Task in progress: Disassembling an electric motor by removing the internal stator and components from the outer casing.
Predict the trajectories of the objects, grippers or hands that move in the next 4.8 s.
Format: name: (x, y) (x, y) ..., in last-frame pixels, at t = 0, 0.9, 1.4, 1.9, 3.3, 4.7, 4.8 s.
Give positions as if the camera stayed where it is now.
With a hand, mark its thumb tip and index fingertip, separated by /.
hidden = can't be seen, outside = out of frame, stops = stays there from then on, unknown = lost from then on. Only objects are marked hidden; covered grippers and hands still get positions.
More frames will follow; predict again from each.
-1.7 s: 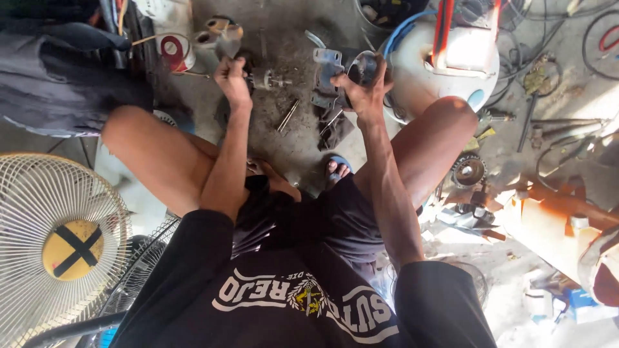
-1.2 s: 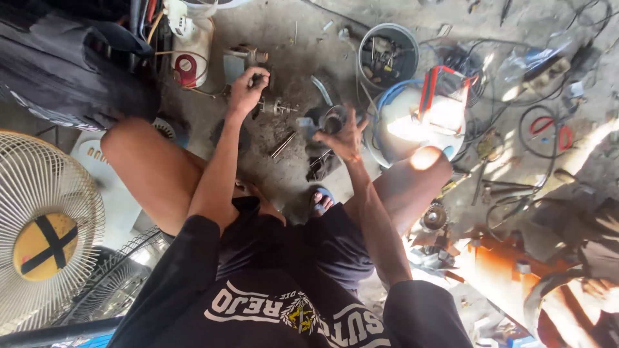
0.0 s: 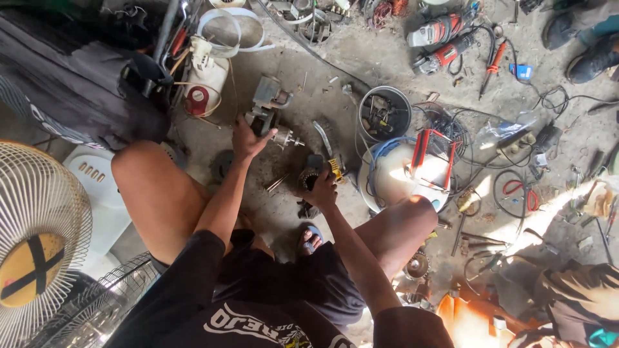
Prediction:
blue motor casing with stator: (312, 176) (324, 158) (301, 143) (294, 139) (288, 136) (330, 141) (330, 133)
left hand: (274, 130)/(242, 115) (266, 131)/(247, 112) (268, 134)/(245, 111) (267, 134)/(244, 112) (264, 132)/(242, 111) (273, 121)/(249, 102) (276, 123)/(252, 102)
right hand: (292, 194)/(327, 170) (326, 176)/(332, 161) (309, 165)/(317, 145) (299, 160)/(309, 139) (288, 152)/(297, 129) (323, 150)/(343, 139) (319, 141)/(344, 124)

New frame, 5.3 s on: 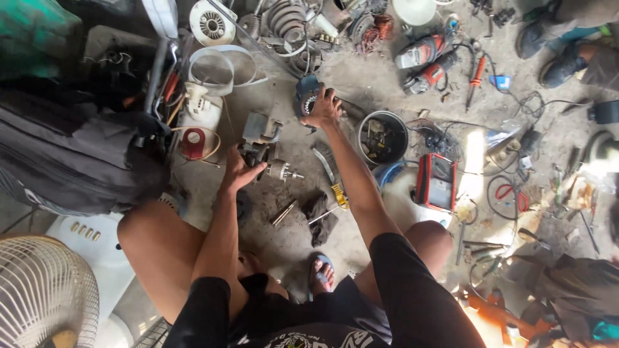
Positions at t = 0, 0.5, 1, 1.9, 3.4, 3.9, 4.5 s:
blue motor casing with stator: (310, 98) (314, 126) stops
metal pump head with rotor shaft: (260, 147) (264, 140) (258, 149) (276, 169) (281, 178) (279, 178) (281, 187)
wire brush with yellow handle: (331, 175) (331, 175) (331, 175) (331, 175) (292, 176) (293, 183) (282, 172)
left hand: (267, 163)/(240, 141) (270, 160)/(244, 139) (256, 161)/(251, 152) (272, 181)/(273, 175) (286, 203)/(271, 195) (280, 208)/(270, 199) (282, 211)/(272, 202)
right hand: (302, 121)/(323, 84) (298, 140)/(303, 127) (273, 177)/(286, 160) (268, 195)/(274, 191) (302, 198)/(306, 199) (311, 205)/(310, 197) (296, 183)/(301, 189)

